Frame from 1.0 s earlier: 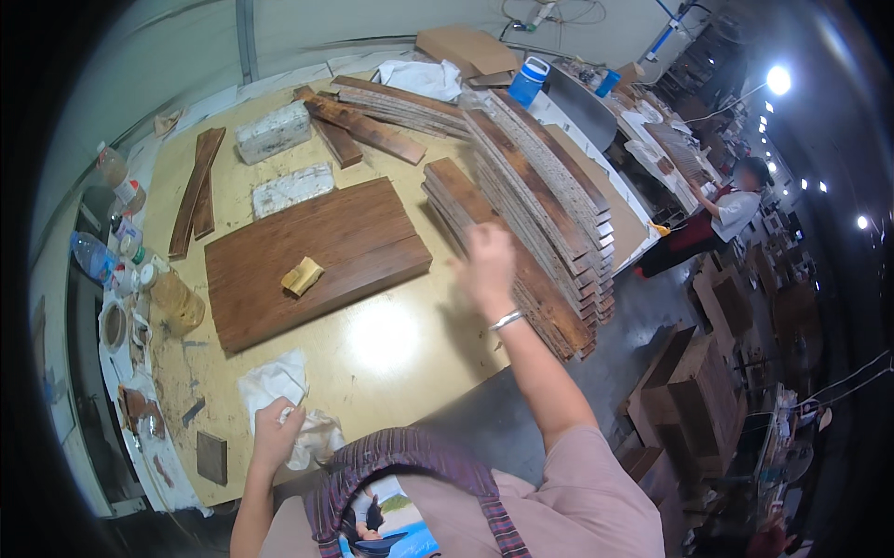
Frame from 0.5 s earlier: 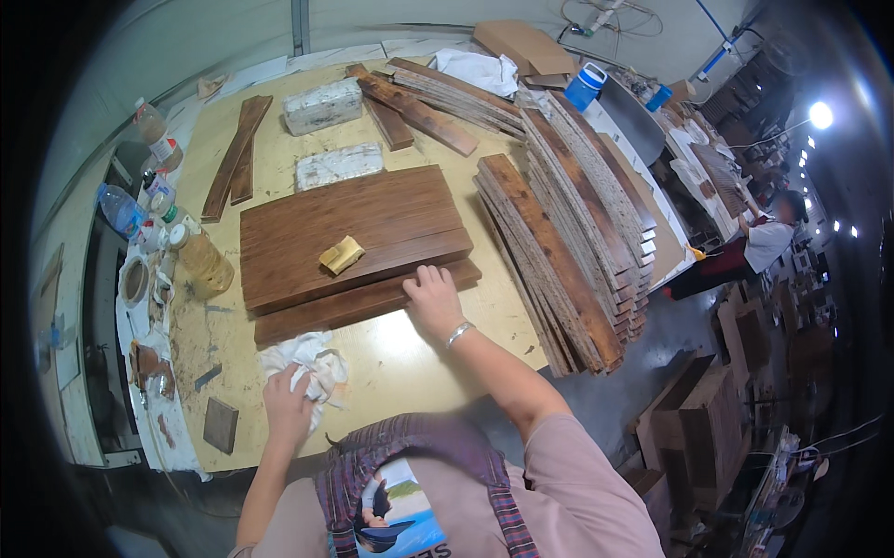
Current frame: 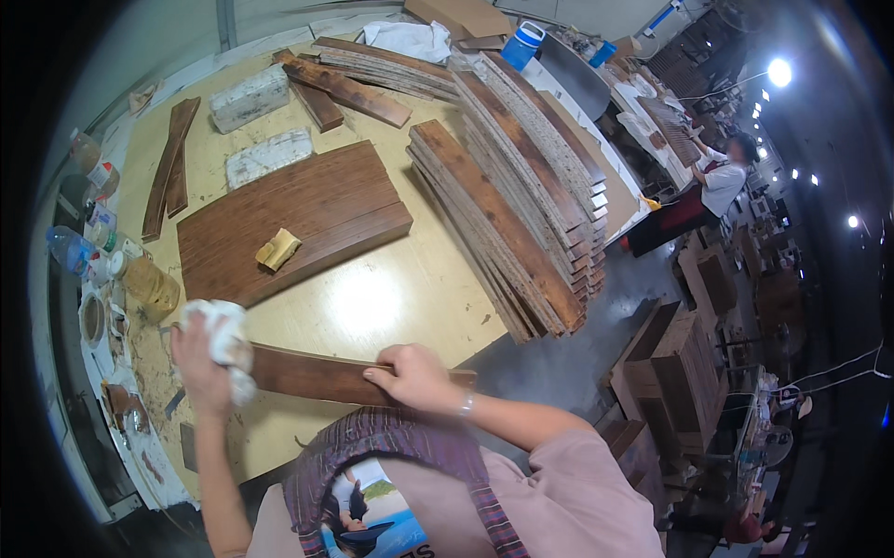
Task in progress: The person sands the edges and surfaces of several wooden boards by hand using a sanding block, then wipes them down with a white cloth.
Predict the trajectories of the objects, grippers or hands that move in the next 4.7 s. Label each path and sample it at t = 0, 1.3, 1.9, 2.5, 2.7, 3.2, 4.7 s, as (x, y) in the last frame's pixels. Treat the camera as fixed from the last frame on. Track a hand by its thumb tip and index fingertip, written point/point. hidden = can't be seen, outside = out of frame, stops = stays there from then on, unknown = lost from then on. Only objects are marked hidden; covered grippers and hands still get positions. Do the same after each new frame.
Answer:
long dark brown wooden board: (335, 378) (314, 297) (325, 190) (321, 221) (302, 248) (295, 303) (298, 348)
crumpled white cloth: (223, 346) (168, 340) stops
yellow sanding block: (278, 250) (278, 286) (369, 393) (360, 373) (280, 274) (213, 241) (199, 280)
left hand: (216, 343)/(212, 316) (281, 305)/(272, 263) (360, 407)/(364, 377) (354, 391)/(350, 356) (280, 295)/(264, 266) (212, 251)/(198, 235) (197, 295)/(181, 274)
right hand: (368, 373)/(383, 374) (369, 337)/(371, 346) (353, 223)/(349, 227) (346, 244)/(341, 249) (336, 275)/(331, 281) (369, 339)/(371, 349) (411, 384)/(419, 381)

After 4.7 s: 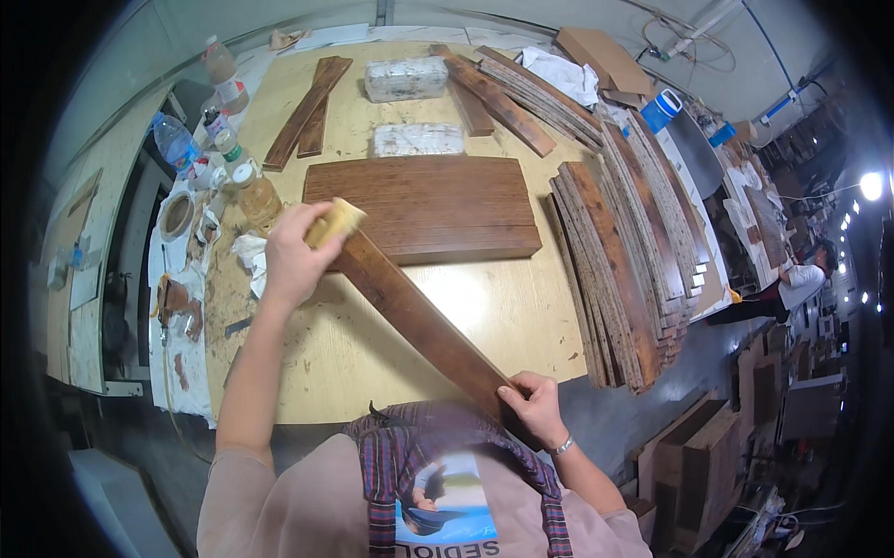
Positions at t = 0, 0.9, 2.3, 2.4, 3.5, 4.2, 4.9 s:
long dark brown wooden board: (416, 321) (431, 306) (459, 258) (446, 258) (494, 218) (504, 235) (469, 226)
crumpled white cloth: (251, 259) (251, 259) (251, 259) (251, 259) (251, 259) (251, 259) (390, 253)
yellow sanding block: (334, 223) (331, 221) (433, 209) (404, 191) (489, 370) (324, 328) (243, 299)
left hand: (336, 235)/(326, 209) (320, 225)/(338, 206) (433, 234)/(420, 200) (408, 204)/(389, 174) (455, 387)/(478, 366) (254, 297)/(242, 272) (393, 267)/(400, 243)
right hand: (501, 390)/(506, 390) (463, 386)/(462, 354) (490, 267)/(454, 298) (478, 262)/(441, 289) (521, 213)/(475, 228) (531, 239)/(482, 236) (486, 248)/(444, 254)

